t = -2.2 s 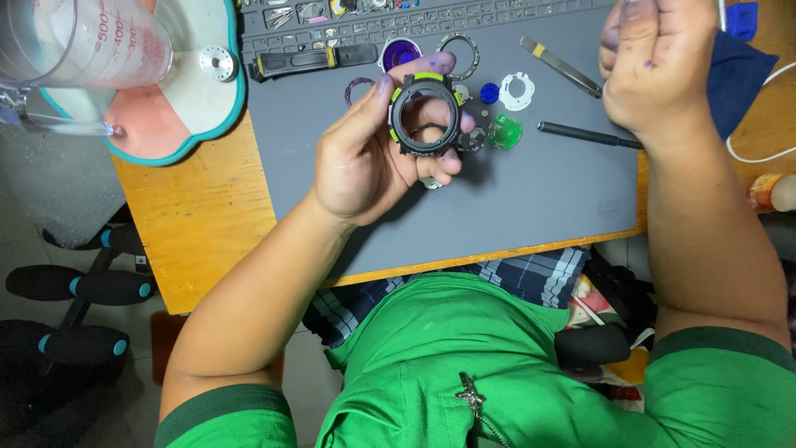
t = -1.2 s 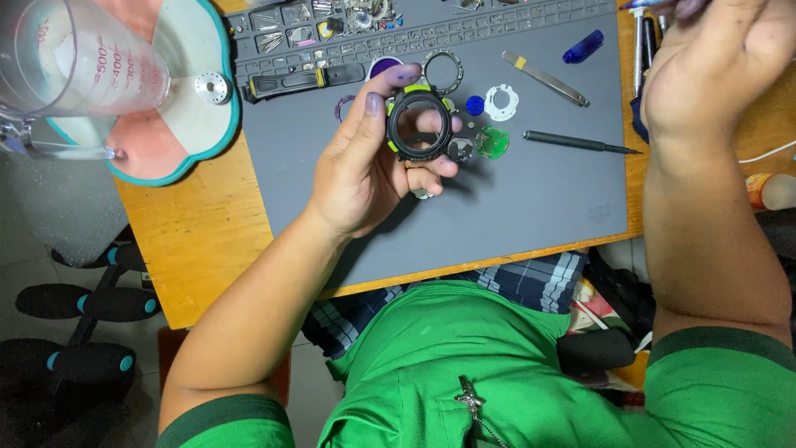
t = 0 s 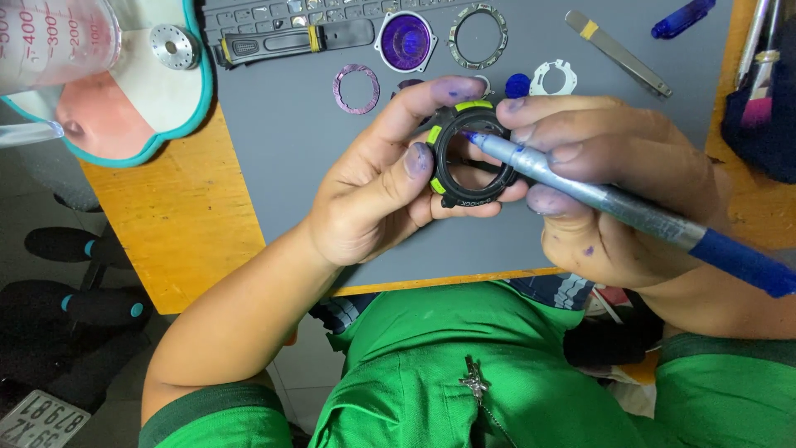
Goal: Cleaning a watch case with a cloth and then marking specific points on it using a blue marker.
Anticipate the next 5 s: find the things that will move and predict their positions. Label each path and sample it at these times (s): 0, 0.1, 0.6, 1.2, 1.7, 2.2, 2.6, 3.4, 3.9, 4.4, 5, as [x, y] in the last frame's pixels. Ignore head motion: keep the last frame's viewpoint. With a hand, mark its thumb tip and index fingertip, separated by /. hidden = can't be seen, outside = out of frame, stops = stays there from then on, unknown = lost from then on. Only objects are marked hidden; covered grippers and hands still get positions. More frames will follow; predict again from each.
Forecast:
blue and silver marker: [634, 210] [634, 210] [633, 218] [625, 216] [622, 220] [617, 210] [623, 208] [637, 209] [632, 203] stops
left hand: [427, 158]/[472, 90] [428, 160]/[473, 92] [428, 160]/[475, 90] [431, 154]/[476, 85] [422, 156]/[476, 83] [422, 158]/[482, 86] [431, 173]/[475, 100] [441, 175]/[470, 101] [438, 180]/[467, 107] stops
right hand: [554, 180]/[562, 171] [553, 176]/[563, 169] [555, 176]/[558, 168] [555, 190]/[548, 167] [532, 199]/[543, 183] [546, 200]/[543, 189] [546, 207]/[553, 186] [551, 190]/[564, 173] [551, 192]/[560, 173] [554, 195]/[558, 176] [549, 181]/[556, 172]

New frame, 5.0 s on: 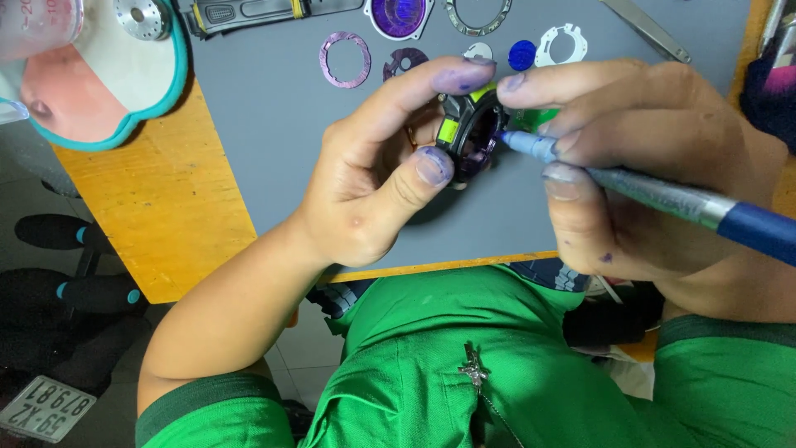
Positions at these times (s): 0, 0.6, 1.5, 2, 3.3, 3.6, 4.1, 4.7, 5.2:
black and lime-green watch case: [471, 134] [469, 136] [466, 138] [465, 157] [460, 134] [459, 134] [451, 132] stops
blue and silver marker: [654, 192] [659, 183] [673, 182] [683, 204] [702, 182] [689, 183] [656, 223] [632, 228] [665, 221]
left hand: [437, 164]/[468, 72] [443, 164]/[469, 72] [444, 154]/[476, 67] [434, 174]/[482, 81] [432, 177]/[474, 67] [431, 175]/[475, 69] [413, 161]/[470, 68] [402, 157]/[468, 69] [416, 169]/[471, 71]
right hand: [560, 160]/[568, 150] [561, 150]/[568, 139] [565, 155]/[570, 132] [570, 179]/[575, 163] [574, 155]/[583, 132] [567, 159]/[581, 130] [549, 170]/[566, 156] [537, 196]/[552, 166] [562, 170]/[580, 151]

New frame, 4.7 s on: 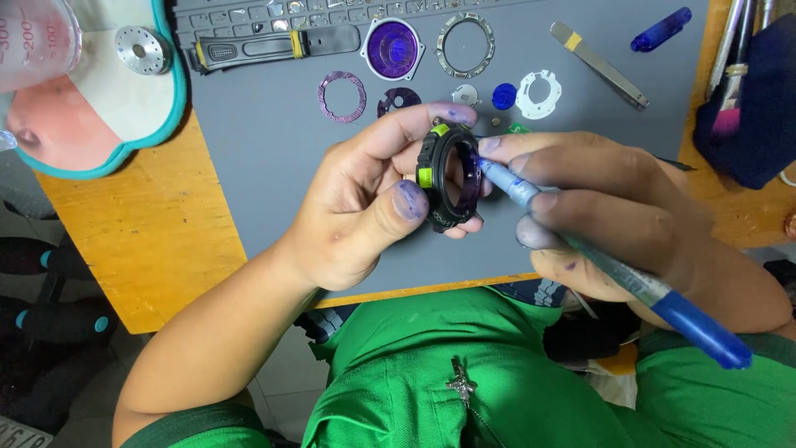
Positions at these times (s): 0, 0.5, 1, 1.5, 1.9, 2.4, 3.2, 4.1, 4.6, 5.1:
black and lime-green watch case: [449, 175] [454, 177] [455, 175] [456, 176] [457, 178] [454, 178] [455, 183] [469, 206] [464, 204] [468, 209]
blue and silver marker: [612, 261] [638, 255] [643, 226] [641, 226] [641, 235] [646, 244] [650, 246] [678, 215] [668, 278] [642, 298]
left hand: [415, 201]/[464, 118] [427, 211]/[467, 119] [425, 215]/[469, 115] [425, 214]/[467, 110] [433, 214]/[470, 114] [413, 193]/[472, 124] [401, 162]/[484, 143] [432, 211]/[502, 140] [420, 216]/[497, 137] [425, 225]/[490, 148]
right hand: [528, 231]/[543, 207] [548, 207]/[565, 193] [553, 209]/[566, 188] [555, 214]/[565, 191] [541, 220]/[555, 192] [547, 225]/[556, 190] [556, 217]/[581, 200] [631, 191]/[686, 183] [582, 270]/[593, 233] [544, 277]/[568, 242]

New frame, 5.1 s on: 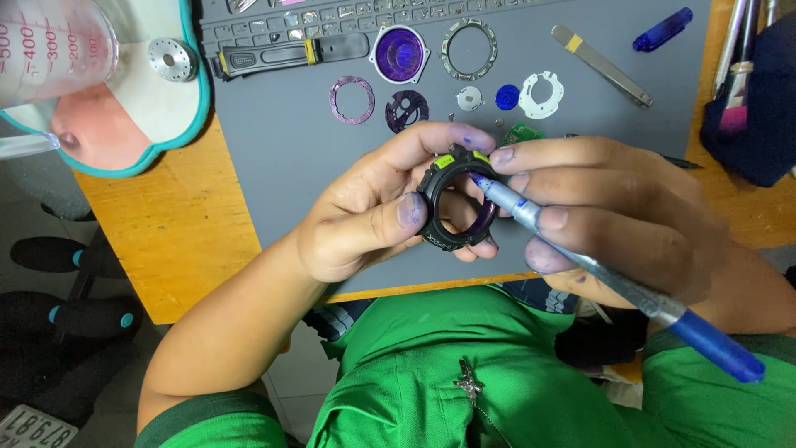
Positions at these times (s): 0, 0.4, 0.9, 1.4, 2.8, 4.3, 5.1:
black and lime-green watch case: [459, 199] [453, 194] [450, 175] [452, 160] [451, 172] [459, 168] [466, 169]
blue and silver marker: [617, 277] [641, 226] [636, 204] [671, 188] [622, 247] [662, 172] [656, 210]
left hand: [416, 211]/[481, 143] [415, 193]/[463, 150] [425, 171]/[456, 128] [399, 185]/[446, 97] [434, 219]/[459, 109] [453, 232]/[441, 105] [459, 231]/[444, 118]
right hand: [531, 263]/[544, 224] [569, 216]/[582, 185] [563, 200]/[573, 166] [586, 178]/[595, 142] [536, 212]/[534, 196] [597, 166]/[598, 144] [559, 184]/[551, 163]

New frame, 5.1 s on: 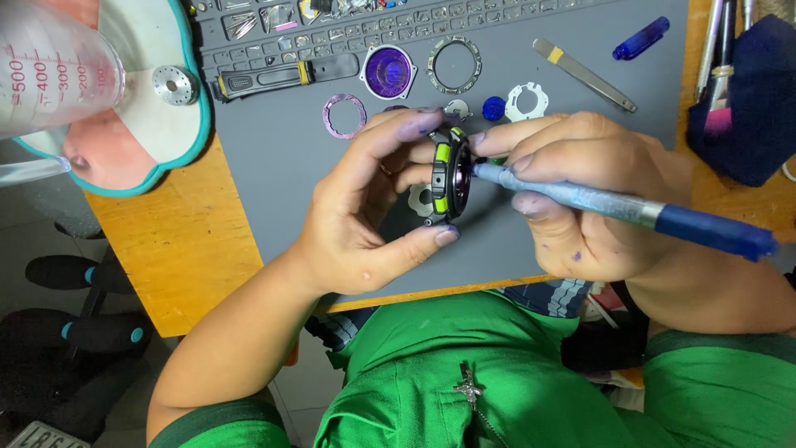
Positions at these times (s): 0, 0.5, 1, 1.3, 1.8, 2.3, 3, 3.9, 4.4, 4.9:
black and lime-green watch case: [449, 175] [445, 178] [487, 166] [479, 164] [468, 169] [464, 164] [459, 174] [450, 160] stops
blue and silver marker: [624, 209] [673, 170] [553, 156] [537, 155] [524, 162] [517, 157] [511, 159] [616, 110] [609, 169] [605, 172]
left hand: [445, 236]/[425, 128] [451, 224]/[420, 142] [410, 336]/[465, 349] unknown
right hand: [533, 187]/[526, 167] [603, 161]/[600, 118] [468, 227]/[523, 128] [457, 211]/[513, 124] [443, 217]/[500, 138] [443, 211]/[492, 133] [451, 221]/[489, 137] [590, 130]/[586, 101] [548, 169]/[557, 156] [540, 169]/[544, 148]

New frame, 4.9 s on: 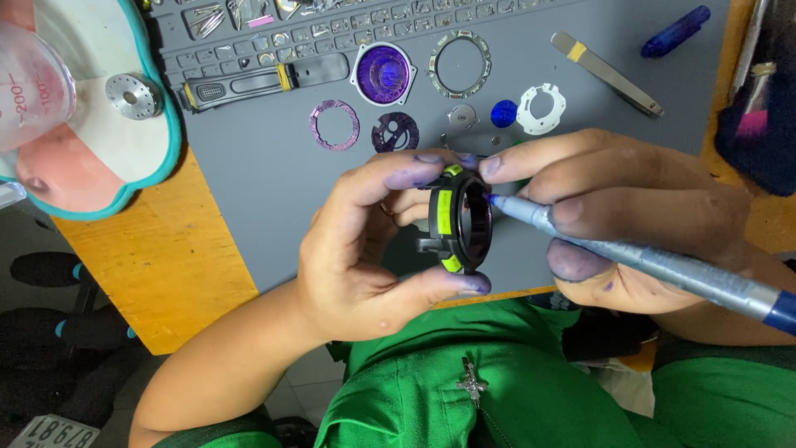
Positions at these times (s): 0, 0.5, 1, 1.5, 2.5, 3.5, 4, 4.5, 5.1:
black and lime-green watch case: [460, 220] [465, 220] [466, 217] [450, 193] [459, 198] [459, 200] [458, 203] [450, 206] [451, 200]
blue and silver marker: [647, 259] [657, 259] [661, 256] [710, 121] [674, 225] [683, 233] [702, 185] [714, 177] [695, 248]
left hand: [474, 292]/[419, 168] [473, 287]/[437, 176] [471, 272]/[431, 183] [427, 260]/[416, 168] [438, 250]/[431, 186] [448, 255]/[438, 195] [441, 258]/[431, 202] [453, 277]/[420, 167] [452, 272]/[417, 171]
right hand: [564, 242]/[570, 218] [572, 242]/[567, 214] [563, 235]/[569, 211] [629, 146]/[626, 115] [549, 212]/[555, 182] [552, 211]/[557, 182] [589, 188]/[587, 165] [614, 204]/[611, 152] [567, 229]/[562, 192]

